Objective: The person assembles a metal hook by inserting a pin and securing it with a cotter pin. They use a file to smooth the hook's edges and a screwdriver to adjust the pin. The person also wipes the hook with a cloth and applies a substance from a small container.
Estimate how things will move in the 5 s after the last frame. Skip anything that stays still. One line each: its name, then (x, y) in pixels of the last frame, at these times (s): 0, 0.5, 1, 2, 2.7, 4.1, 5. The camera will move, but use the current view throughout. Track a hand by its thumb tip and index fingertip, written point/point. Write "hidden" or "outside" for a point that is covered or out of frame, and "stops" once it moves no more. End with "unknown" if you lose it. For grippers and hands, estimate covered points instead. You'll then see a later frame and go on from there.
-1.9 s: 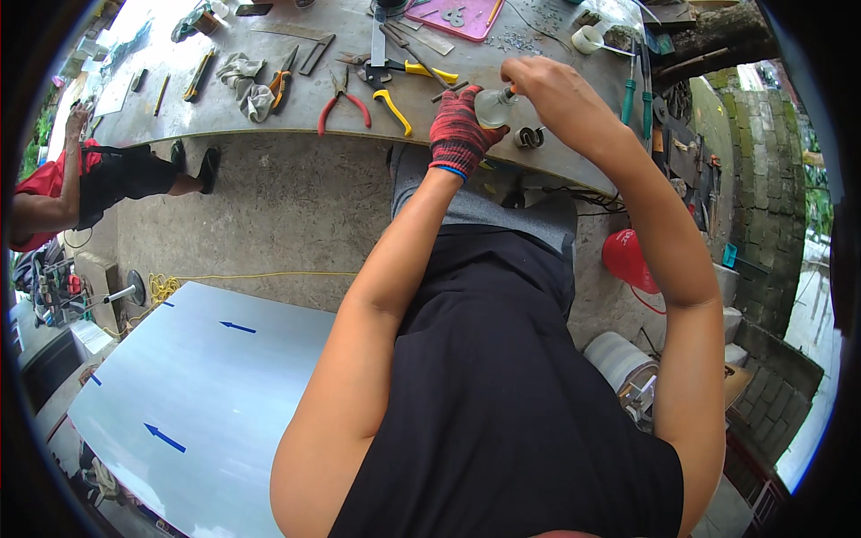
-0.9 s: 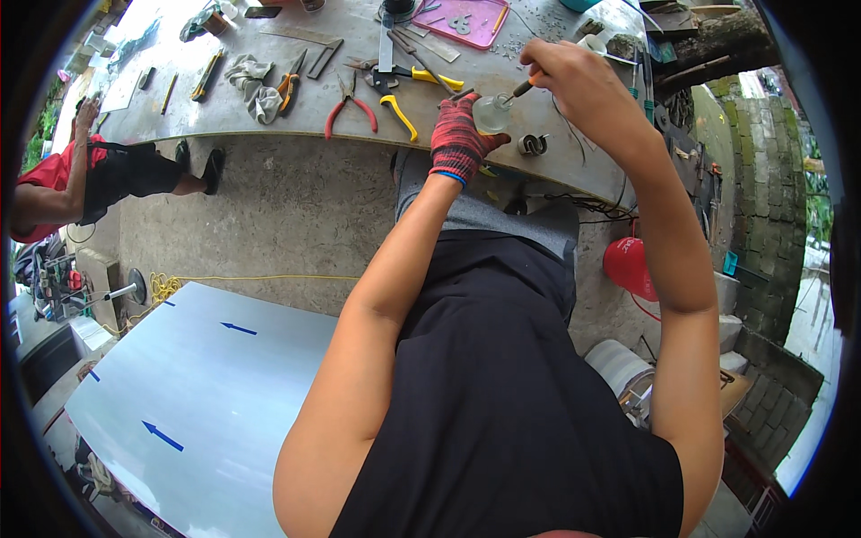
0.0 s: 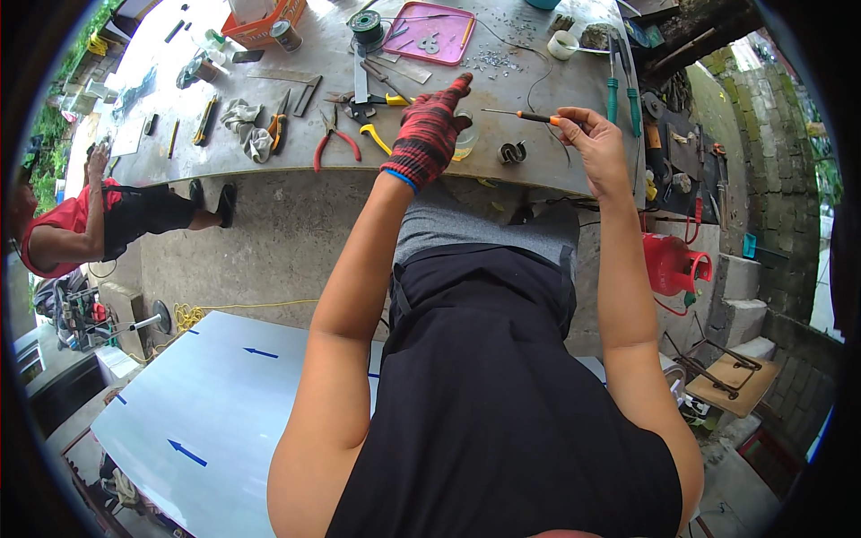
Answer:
clear plastic bottle with yellow label: (464, 140) hidden hidden (459, 114) hidden (319, 37) (319, 37)
orange and black screwdriver: (533, 117) (572, 123) (601, 113) (592, 128) (618, 108) (467, 99) (389, 170)
gray cloth rag: (246, 129) (246, 129) (246, 129) (246, 129) (246, 129) (240, 124) (318, 160)
left hand: (461, 120)/(470, 77) (467, 129)/(475, 113) (453, 136)/(468, 122) (473, 120)/(464, 103) (394, 37)/(373, 32) (253, 149)/(238, 147) (304, 162)/(307, 149)
right hand: (559, 120)/(556, 112) (599, 137)/(597, 128) (625, 130)/(622, 121) (617, 146)/(616, 136) (642, 128)/(638, 118) (493, 106)/(494, 106) (419, 173)/(421, 168)

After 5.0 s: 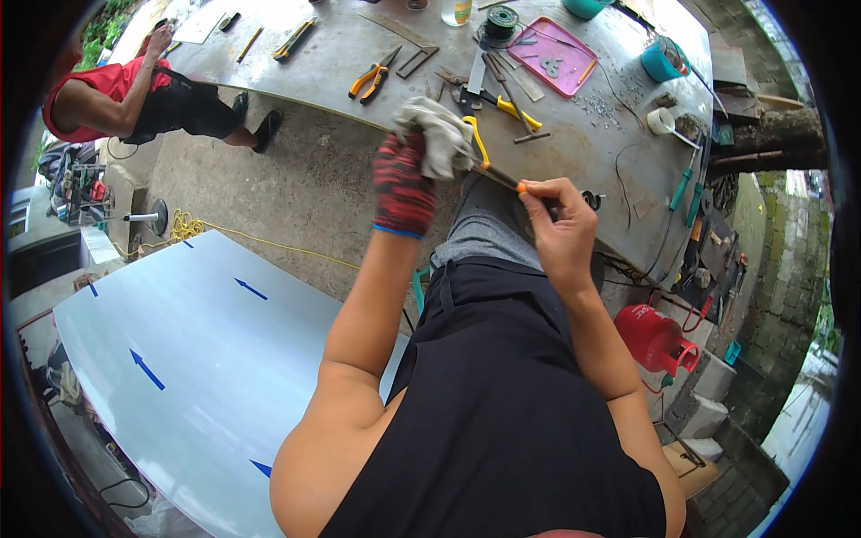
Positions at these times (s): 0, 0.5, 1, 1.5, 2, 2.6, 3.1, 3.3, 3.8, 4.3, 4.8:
orange and black screwdriver: (500, 176) (531, 177) (542, 189) (568, 186) (592, 204) (588, 240) stops
gray cloth rag: (437, 134) (487, 157) (443, 136) (334, 51) (321, 61) stops
left hand: (413, 128)/(417, 114) (467, 141)/(477, 143) (421, 118)/(431, 115) (328, 41)/(319, 44) (505, 120)/(505, 105) (579, 208)/(575, 185) (575, 212)/(567, 186) stops
right hand: (528, 193)/(530, 188) (551, 201)/(553, 192) (560, 212)/(562, 204) (587, 209)/(581, 200) (614, 229)/(599, 220) (606, 266)/(594, 256) (598, 268)/(590, 257) (592, 270)/(590, 258) (581, 274)/(591, 261) stops

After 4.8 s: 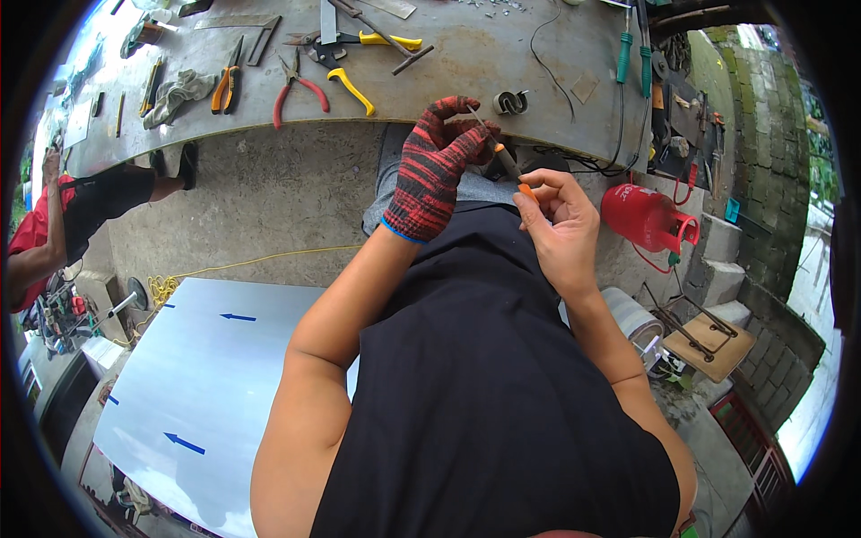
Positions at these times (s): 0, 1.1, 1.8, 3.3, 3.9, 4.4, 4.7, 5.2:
orange and black screwdriver: (507, 161) (515, 109) (485, 42) hidden hidden hidden hidden hidden
S-shaped metal hook: (510, 102) (510, 102) (510, 102) (561, 182) (589, 220) (584, 207) (577, 196) (574, 194)
left hand: (482, 133)/(471, 104) (447, 123)/(429, 98) (470, 152)/(457, 113) (547, 203)/(545, 159) (571, 252)/(575, 202) (571, 243)/(571, 190) (564, 231)/(562, 183) (563, 234)/(560, 182)
right hand: (517, 199)/(523, 179) (533, 133)/(534, 119) (523, 48)/(524, 39) (584, 168)/(581, 159) (588, 166)/(585, 156) (590, 160)/(586, 151) stops

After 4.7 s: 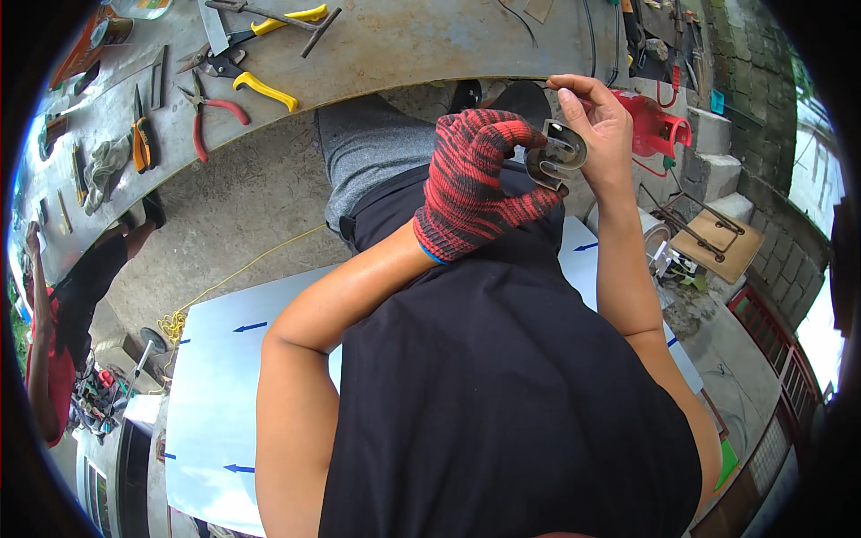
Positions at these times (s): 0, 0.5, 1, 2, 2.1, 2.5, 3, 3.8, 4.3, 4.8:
S-shaped metal hook: (556, 156) (551, 156) (546, 151) (439, 31) stops
thin metal pin: hidden hidden hidden outside outside outside outside outside (531, 67) (545, 82)
left hand: (547, 188)/(533, 138) (546, 193)/(531, 139) (543, 194)/(525, 136) outside outside outside outside outside (507, 70)/(498, 37) (494, 71)/(496, 57)
right hand: (561, 90)/(554, 79) (556, 94)/(549, 83) (547, 94)/(540, 82) (559, 104)/(555, 94) (560, 104)/(555, 94) (559, 110)/(555, 100) (549, 99)/(543, 91) (516, 59)/(513, 43) (524, 86)/(525, 85) (543, 87)/(542, 80)

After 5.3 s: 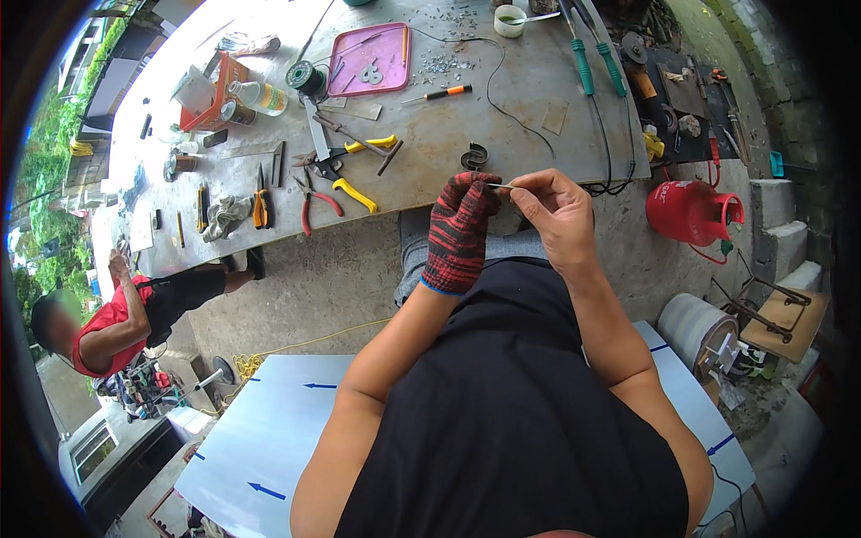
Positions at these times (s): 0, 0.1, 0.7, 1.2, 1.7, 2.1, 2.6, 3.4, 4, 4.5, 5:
thin metal pin: (499, 186) (492, 180) (526, 12) (515, 17) (516, 17) outside (473, 159) stops
left hand: (477, 188)/(486, 179) (472, 181)/(477, 169) (432, 166)/(429, 151) (434, 169)/(432, 155) (437, 170)/(433, 155) (436, 167)/(431, 152) (432, 163)/(431, 150) (436, 169)/(435, 154) (478, 182)/(472, 159) (384, 182)/(377, 169) (226, 223)/(219, 222)
right hand: (514, 192)/(515, 185) (515, 180)/(516, 176) outside (521, 6)/(518, 10) (524, 7)/(523, 10) outside (490, 163)/(494, 160) (480, 176)/(482, 173) (480, 172)/(484, 167) stops

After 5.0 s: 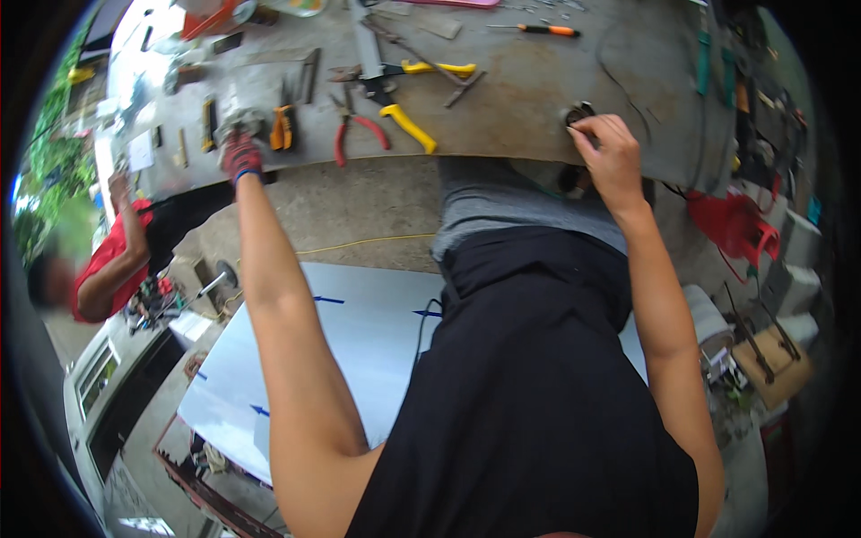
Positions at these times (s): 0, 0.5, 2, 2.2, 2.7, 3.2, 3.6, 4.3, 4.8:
gray cloth rag: (243, 125) (477, 149) (225, 113) (233, 120) stops
left hand: (243, 127)/(235, 125) (459, 157)/(445, 129) (242, 102)/(214, 103) (427, 95)/(420, 79) (571, 126)/(554, 118) (564, 136)/(552, 127) (560, 137)/(551, 126) (559, 125)/(547, 111) (551, 121)/(554, 113)
right hand: (579, 133)/(584, 129) (578, 131)/(582, 127) (577, 126)/(582, 120) (579, 127)/(583, 123) (579, 134)/(580, 122) (579, 142)/(586, 128) (588, 150)/(594, 141) (573, 139)/(578, 128) (569, 132)/(572, 129)

